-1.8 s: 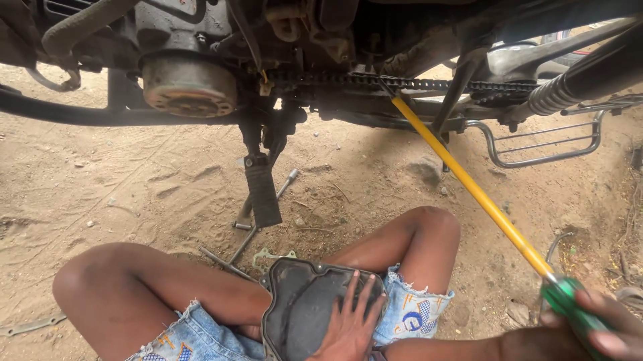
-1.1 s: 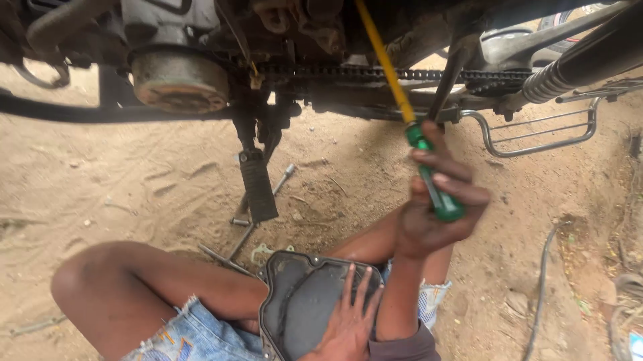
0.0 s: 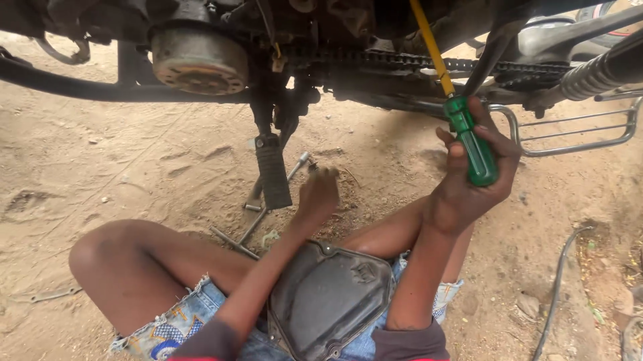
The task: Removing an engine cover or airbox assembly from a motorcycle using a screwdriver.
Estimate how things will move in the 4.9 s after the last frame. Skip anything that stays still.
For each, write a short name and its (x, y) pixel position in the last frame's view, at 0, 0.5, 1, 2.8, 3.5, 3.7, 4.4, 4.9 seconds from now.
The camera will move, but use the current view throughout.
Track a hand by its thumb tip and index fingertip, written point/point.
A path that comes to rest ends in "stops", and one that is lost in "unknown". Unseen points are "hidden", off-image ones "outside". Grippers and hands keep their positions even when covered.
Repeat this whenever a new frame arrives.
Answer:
long screwdriver with yellow shaft and green handle: (442, 73) (444, 74) (473, 88) (567, 168) (586, 180) (581, 184) (580, 169) (570, 145)
left hand: (332, 182)/(334, 174) (312, 168)/(314, 168) (311, 170)/(317, 170) unknown
right hand: (457, 145)/(478, 128) (455, 148)/(476, 131) (488, 170)/(504, 162) (641, 313)/(635, 267) outside outside outside (634, 278)/outside

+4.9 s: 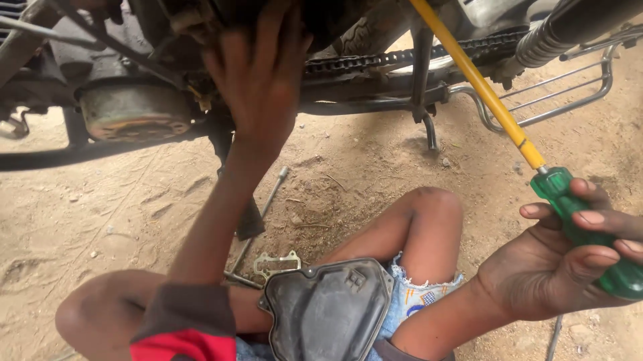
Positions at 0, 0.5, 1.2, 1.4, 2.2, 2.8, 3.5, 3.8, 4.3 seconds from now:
long screwdriver with yellow shaft and green handle: (507, 121) (511, 126) (516, 124) (515, 120) (531, 114) (527, 116) (524, 115) (524, 118) (532, 119)
left hand: (296, 54)/(300, 25) (315, 50)/(327, 25) (306, 179)/(310, 168) (313, 180)/(313, 182) (328, 20)/(344, 35) (326, 17)/(336, 18) (360, 77)/(316, 36) (363, 86)/(311, 43) (376, 45)/(330, 14)
right hand: (591, 259)/(608, 240) (600, 258)/(611, 239) (597, 246)/(606, 231) (600, 243)/(611, 230) (622, 245)/(635, 240) (623, 243)/(630, 235) (624, 243)/(630, 238) (622, 240)/(625, 238) (630, 245)/(623, 237)

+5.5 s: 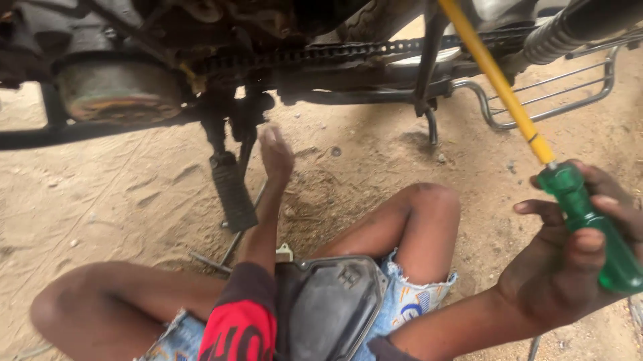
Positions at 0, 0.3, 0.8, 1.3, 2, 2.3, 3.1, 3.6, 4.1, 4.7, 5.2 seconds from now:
long screwdriver with yellow shaft and green handle: (518, 113) (535, 119) (528, 107) (534, 115) (539, 116) (518, 131) (488, 184) (494, 195) (442, 172) (402, 197) (402, 197)
black and maroon motorcycle side cover: (332, 306) (332, 306) (332, 306) (332, 306) (332, 306) (332, 306) (317, 308) (319, 307) (328, 263) (311, 149) (311, 165)
left hand: (283, 141)/(272, 124) (285, 129)/(274, 112) (280, 137)/(281, 135) (301, 171)/(309, 164) (308, 91)/(330, 61) (310, 136)/(299, 104) (361, 359)/(380, 333) (360, 344)/(368, 332) (294, 298)/(301, 283) (223, 180)/(230, 142) (232, 185)/(240, 150)
right hand: (578, 236)/(595, 205) (594, 232)/(600, 211) (591, 224)/(594, 204) (571, 227)/(580, 195) (571, 230)/(587, 198) (557, 248)/(579, 228) (610, 326)/(589, 272) (602, 191)/(583, 194) (475, 148)/(477, 152) (461, 134)/(437, 128) (406, 176)/(406, 126)

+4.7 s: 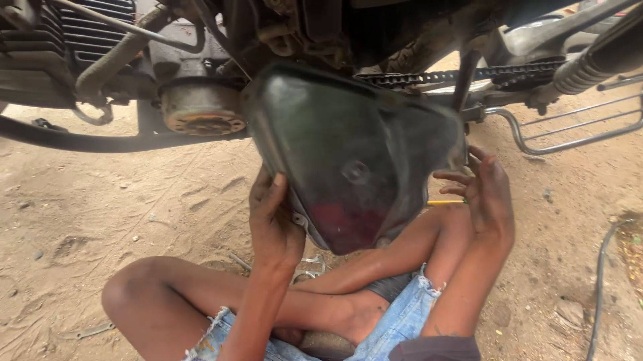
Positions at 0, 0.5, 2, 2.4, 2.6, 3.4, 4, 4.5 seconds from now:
black and maroon motorcycle side cover: (352, 155) (353, 166) (399, 7) (404, 3) (403, 20) (437, 7) (422, 10) (403, 15)
left hand: (280, 176)/(285, 147) (285, 182)/(290, 155) (345, 78)/(236, 46) (354, 82)/(248, 37) (351, 78)/(255, 38) (341, 67)/(268, 23) (310, 50)/(263, 13) (362, 56)/outside
right hand: (489, 152)/(467, 147) (434, 182)/(436, 141) (375, 79)/(362, 73) (371, 86)/(368, 73) (367, 86)/(367, 73) (373, 81)/(376, 68) (356, 89)/(492, 23) (385, 84)/(509, 22)

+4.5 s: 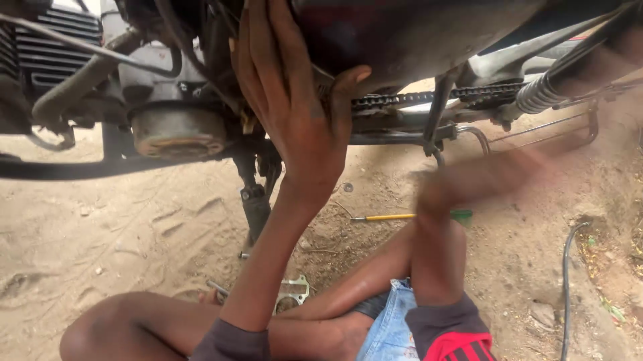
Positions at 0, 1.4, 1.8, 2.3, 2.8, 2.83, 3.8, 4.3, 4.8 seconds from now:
long screwdriver with yellow shaft and green handle: (408, 217) (408, 217) (408, 217) (410, 212) (402, 199) (401, 197) hidden hidden hidden
left hand: (364, 71)/(282, 12) (281, 174)/(288, 134) (275, 221)/(289, 209) (277, 215)/(289, 205) (277, 214)/(289, 207) (276, 214)/(289, 207) (368, 294)/(375, 286) (362, 287)/(363, 281) (360, 288)/(358, 283)
right hand: (384, 96)/(491, 48) (477, 175)/(451, 171) (379, 219)/(379, 212) (384, 217)/(381, 214) (377, 196)/(372, 189) (377, 193)/(372, 184) (361, 184)/(344, 182) (351, 177)/(332, 175) (349, 176)/(331, 175)

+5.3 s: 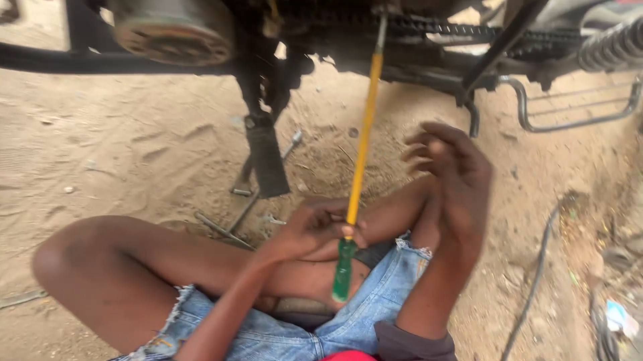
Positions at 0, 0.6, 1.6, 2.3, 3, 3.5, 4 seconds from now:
long screwdriver with yellow shaft and green handle: (362, 162) (350, 160) (379, 151) (394, 144) (395, 154) (388, 154) (384, 162)
left hand: (356, 230)/(362, 226) (313, 203)/(328, 218) (384, 207)/(398, 202) (398, 213)/(407, 207) (410, 209)/(419, 187) (405, 205)/(413, 180) (414, 216)/(410, 193)
right hand: (429, 140)/(420, 124) (308, 347)/(338, 298) (374, 252)/(392, 227) (392, 263)/(400, 233) (414, 274)/(375, 249) (417, 265)/(368, 258) (422, 264)/(378, 246)

